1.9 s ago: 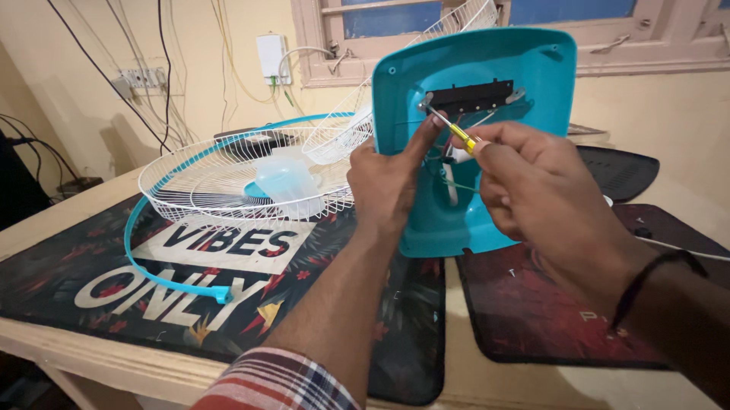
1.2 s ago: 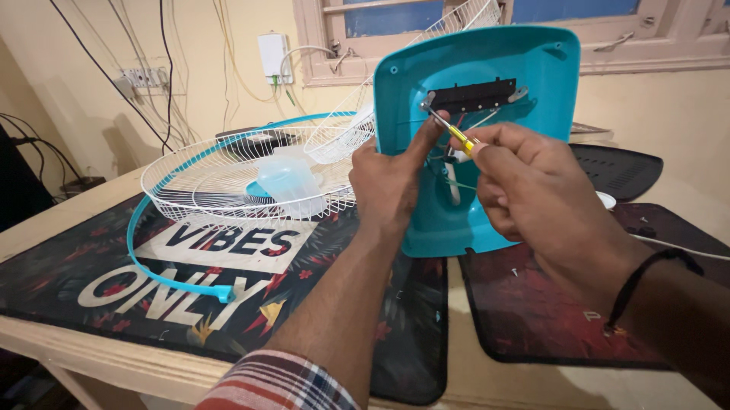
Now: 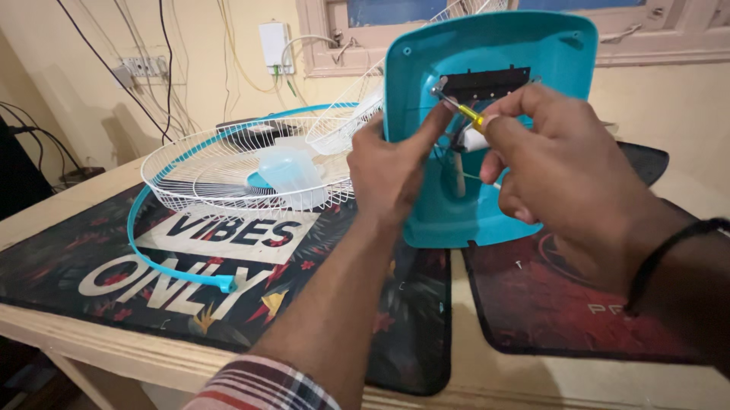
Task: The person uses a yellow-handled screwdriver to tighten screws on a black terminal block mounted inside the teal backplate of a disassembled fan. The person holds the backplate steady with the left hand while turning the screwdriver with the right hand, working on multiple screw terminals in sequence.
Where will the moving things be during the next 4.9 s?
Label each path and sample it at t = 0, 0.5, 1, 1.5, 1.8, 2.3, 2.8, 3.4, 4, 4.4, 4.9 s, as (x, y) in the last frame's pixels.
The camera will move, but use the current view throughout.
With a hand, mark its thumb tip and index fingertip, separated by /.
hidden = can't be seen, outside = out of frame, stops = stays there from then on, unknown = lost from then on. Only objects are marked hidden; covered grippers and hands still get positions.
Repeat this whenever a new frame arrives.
left hand: (448, 108)/(432, 122) (462, 109)/(442, 79) (466, 106)/(445, 81) (474, 106)/(445, 76) (471, 107)/(446, 81) (469, 107)/(446, 85) (472, 107)/(447, 87) (470, 106)/(446, 88) (465, 104)/(447, 80) (466, 102)/(441, 85) (464, 105)/(440, 81)
right hand: (496, 128)/(486, 129) (493, 124)/(474, 109) (494, 114)/(471, 131) (506, 107)/(492, 99) (499, 125)/(486, 102) (524, 122)/(478, 141) (505, 125)/(467, 144) (502, 120)/(466, 144) (492, 111)/(477, 139) (485, 113)/(477, 109) (489, 127)/(478, 103)

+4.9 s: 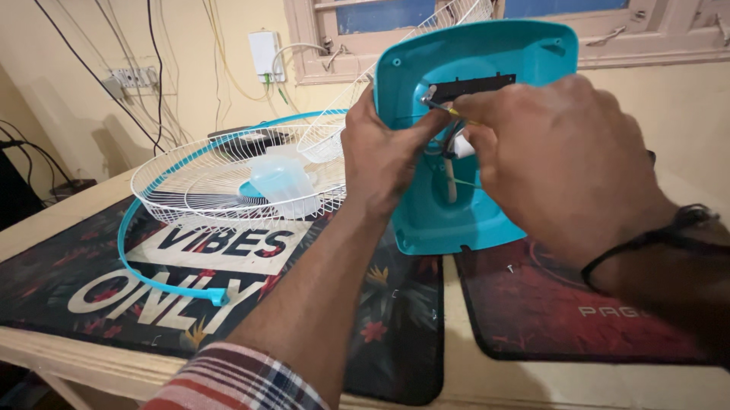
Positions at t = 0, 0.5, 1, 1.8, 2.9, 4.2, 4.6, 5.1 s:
left hand: (447, 113)/(423, 90) (453, 116)/(426, 97) (453, 115)/(426, 98) (443, 116)/(420, 97) (462, 113)/(439, 94) stops
right hand: (471, 134)/(460, 110) (501, 130)/(467, 153) (488, 132)/(452, 154) (493, 131)/(455, 119) (476, 132)/(455, 147) (477, 112)/(478, 103) (484, 132)/(485, 108) (505, 118)/(468, 143)

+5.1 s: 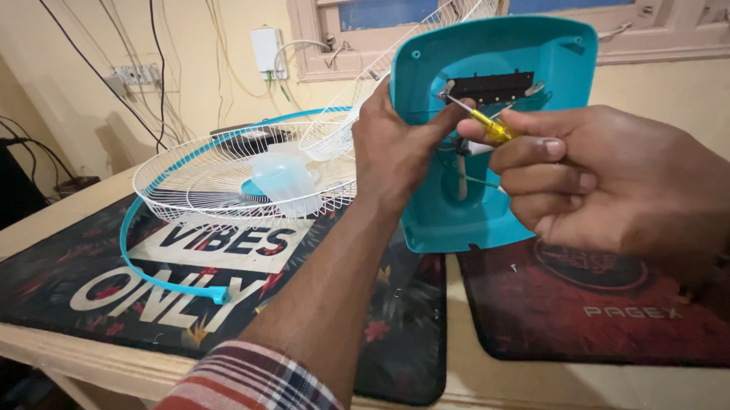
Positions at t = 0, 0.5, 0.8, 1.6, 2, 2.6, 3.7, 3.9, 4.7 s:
right hand: (513, 113)/(475, 138) (507, 109)/(475, 139) (500, 102)/(480, 133) (491, 117)/(490, 101) (493, 126)/(484, 128) (503, 113)/(463, 142) (492, 114)/(466, 142) (485, 119)/(471, 146) (487, 129)/(488, 123)

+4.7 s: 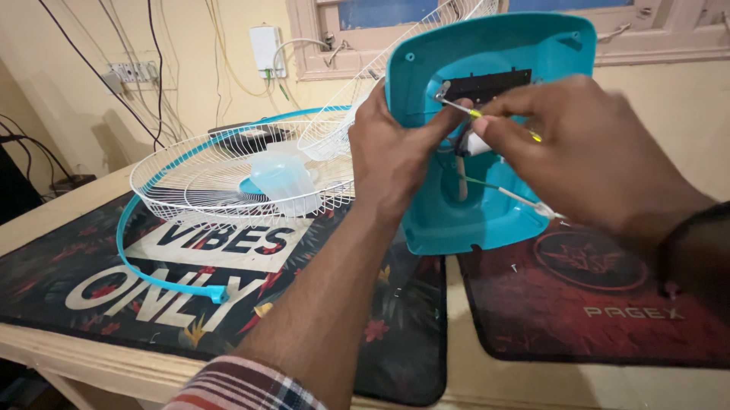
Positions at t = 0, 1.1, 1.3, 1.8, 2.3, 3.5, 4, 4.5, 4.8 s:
right hand: (488, 127)/(489, 121) (507, 120)/(455, 130) (506, 121)/(459, 124) (505, 123)/(467, 128) (510, 126)/(465, 129) (484, 133)/(463, 148) (493, 132)/(482, 108) (488, 142)/(474, 158) (508, 120)/(462, 139)

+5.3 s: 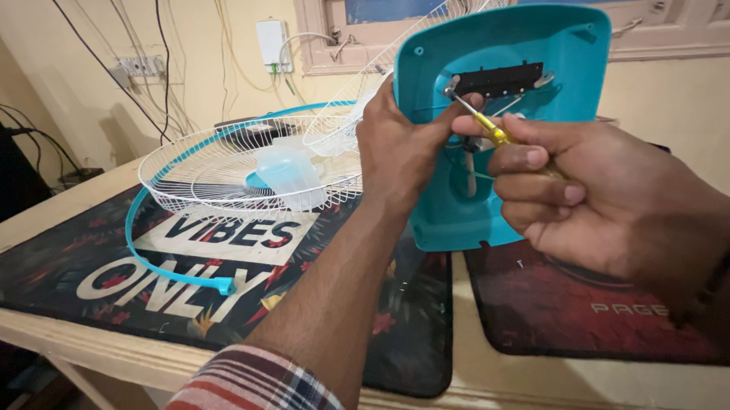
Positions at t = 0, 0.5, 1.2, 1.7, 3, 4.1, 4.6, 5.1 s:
right hand: (516, 116)/(468, 136) (509, 119)/(466, 136) (511, 114)/(476, 134) (497, 98)/(492, 121) (515, 118)/(482, 140) (508, 105)/(494, 127) (500, 106)/(498, 106) (500, 121)/(505, 95)

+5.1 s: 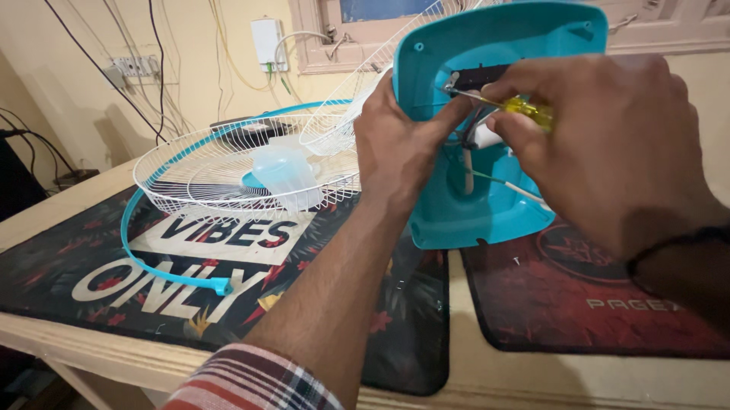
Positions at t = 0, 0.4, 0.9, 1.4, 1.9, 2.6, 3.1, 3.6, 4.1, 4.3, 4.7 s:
right hand: (495, 120)/(500, 93) (518, 121)/(492, 147) (512, 112)/(473, 130) (508, 116)/(470, 130) (508, 101)/(502, 124) (508, 115)/(505, 116) (517, 104)/(481, 130) (513, 106)/(480, 132) (512, 106)/(482, 132) (515, 104)/(488, 135) (513, 90)/(515, 117)

